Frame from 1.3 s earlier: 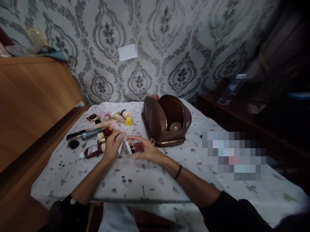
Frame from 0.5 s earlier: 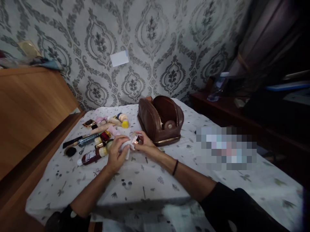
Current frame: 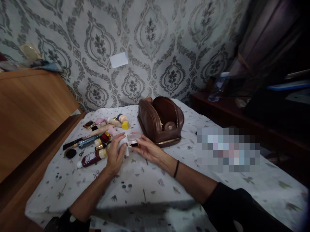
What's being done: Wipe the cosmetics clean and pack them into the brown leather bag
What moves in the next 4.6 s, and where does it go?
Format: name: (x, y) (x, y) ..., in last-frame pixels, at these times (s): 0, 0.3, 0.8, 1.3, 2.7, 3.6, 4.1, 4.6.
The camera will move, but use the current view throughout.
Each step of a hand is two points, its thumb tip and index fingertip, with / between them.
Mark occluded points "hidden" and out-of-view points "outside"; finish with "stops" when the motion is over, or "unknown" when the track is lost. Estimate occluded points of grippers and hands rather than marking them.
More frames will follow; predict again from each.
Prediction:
white wipe: (124, 145) (124, 147) (123, 143) (129, 144) (120, 141) (125, 157) (130, 152) hidden
round powder jar with pale pink lid: (133, 141) (132, 140) (132, 142) (135, 145) (133, 141) (135, 144) (160, 108) (160, 104)
left hand: (125, 144)/(125, 136) (128, 144)/(123, 132) (129, 147)/(125, 133) (132, 149)/(135, 140) (123, 141)/(123, 134) (131, 147)/(134, 141) (129, 145)/(131, 143) unknown
right hand: (136, 139)/(135, 133) (136, 142)/(134, 134) (131, 146)/(132, 138) (134, 137)/(127, 144) (129, 149)/(130, 134) (132, 157)/(135, 132) (154, 120)/(158, 97) (163, 108)/(160, 103)

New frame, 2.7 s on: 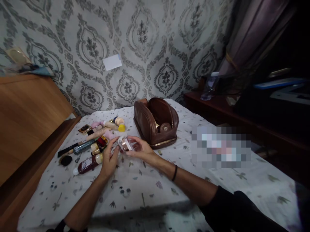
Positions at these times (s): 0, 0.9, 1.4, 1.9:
white wipe: (117, 146) (122, 161) (127, 156) hidden
round powder jar with pale pink lid: (129, 145) (131, 147) (154, 111) (155, 105)
left hand: (119, 145)/(119, 137) (127, 151)/(130, 144) (125, 148)/(128, 146) unknown
right hand: (126, 153)/(127, 138) (128, 161)/(131, 135) (149, 124)/(151, 100) (158, 110)/(154, 104)

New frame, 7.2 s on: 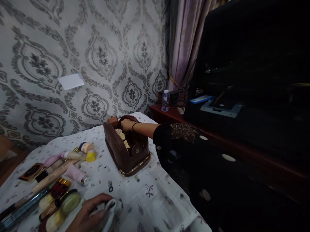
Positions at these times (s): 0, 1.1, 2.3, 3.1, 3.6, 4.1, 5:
white wipe: (111, 213) (106, 215) (15, 181) (55, 192) (88, 202) (87, 183) (88, 195)
round powder jar with pale pink lid: (122, 124) hidden hidden (124, 130) stops
square gold compact with black circle: (32, 171) (32, 171) (8, 182) (61, 189) (98, 195) (101, 200) (101, 199)
left hand: (104, 207)/(110, 200) (107, 206)/(111, 197) (17, 172)/(14, 174) unknown
right hand: (120, 131)/(122, 127) (104, 146)/(100, 145) (91, 187)/(91, 185) (95, 186)/(91, 184) (94, 225)/(89, 182) (107, 220)/(99, 175) (108, 218)/(98, 173)

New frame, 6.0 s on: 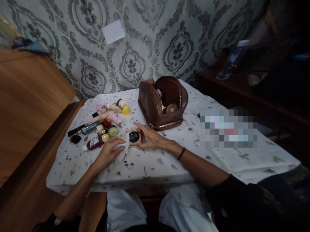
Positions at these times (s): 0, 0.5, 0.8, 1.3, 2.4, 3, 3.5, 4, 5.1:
white wipe: (122, 149) (125, 132) (137, 130) (140, 142) (120, 141) (122, 134) (122, 133) (125, 133) (130, 136)
square gold compact with black circle: (134, 137) (134, 137) (136, 139) (140, 135) (133, 136) (137, 133) (135, 134) (135, 134) (139, 136)
left hand: (124, 146)/(126, 145) (127, 130)/(129, 130) (135, 129)/(140, 129) (140, 144)/(145, 145) (123, 137)/(121, 135) (124, 132)/(123, 124) (122, 132)/(125, 131) (121, 134)/(128, 129) (125, 138)/(134, 132)
right hand: (138, 147)/(133, 122) (138, 149)/(134, 120) (138, 150)/(136, 117) (138, 149)/(135, 118) (137, 146)/(129, 128) (139, 138)/(138, 129) (138, 138)/(136, 130) (139, 139)/(132, 126) (136, 144)/(134, 132)

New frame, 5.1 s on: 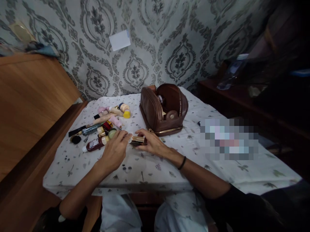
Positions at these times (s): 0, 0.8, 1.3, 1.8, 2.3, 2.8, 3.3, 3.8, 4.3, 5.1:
white wipe: (129, 139) (131, 136) (126, 138) (143, 137) (127, 137) (137, 139) (137, 138) (134, 143) (114, 137) (123, 139)
square gold compact with black circle: (138, 140) (140, 136) (134, 141) (135, 139) (135, 138) (141, 141) (129, 134) (126, 136) (127, 134) (133, 140)
left hand: (124, 141)/(134, 136) (126, 139)/(136, 130) (120, 140)/(129, 134) (134, 147)/(144, 138) (123, 138)/(129, 131) (130, 144)/(140, 136) (134, 147)/(139, 140) (130, 151)/(136, 148) (113, 140)/(116, 133) (124, 133)/(126, 132)
right hand: (135, 148)/(134, 136) (138, 141)/(139, 134) (134, 147)/(135, 138) unknown

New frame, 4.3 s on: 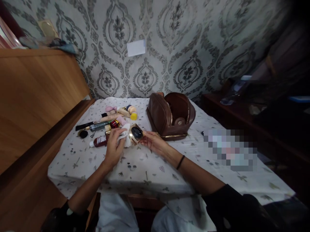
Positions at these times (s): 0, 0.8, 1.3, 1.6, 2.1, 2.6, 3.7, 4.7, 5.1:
white wipe: (125, 135) (134, 137) (132, 136) (133, 134) (138, 141) (137, 135) (134, 133) (136, 133) (141, 138)
square gold compact with black circle: (136, 133) (143, 140) (143, 136) (144, 133) (147, 130) (145, 133) (144, 136) (144, 135) (147, 133)
left hand: (124, 137)/(127, 131) (136, 132)/(138, 132) (134, 133)/(135, 129) (134, 131)/(135, 128) (138, 140)/(143, 141) (136, 134)/(139, 131) (136, 130)/(137, 129) (139, 128)/(140, 128) (141, 139)/(145, 134)
right hand: (141, 131)/(140, 135) (141, 143)/(136, 137) (149, 138)/(143, 140) (150, 130)/(140, 138) (153, 127)/(144, 134) (149, 128)/(142, 138) (148, 129)/(142, 141) (149, 128)/(142, 141) (152, 129)/(143, 138)

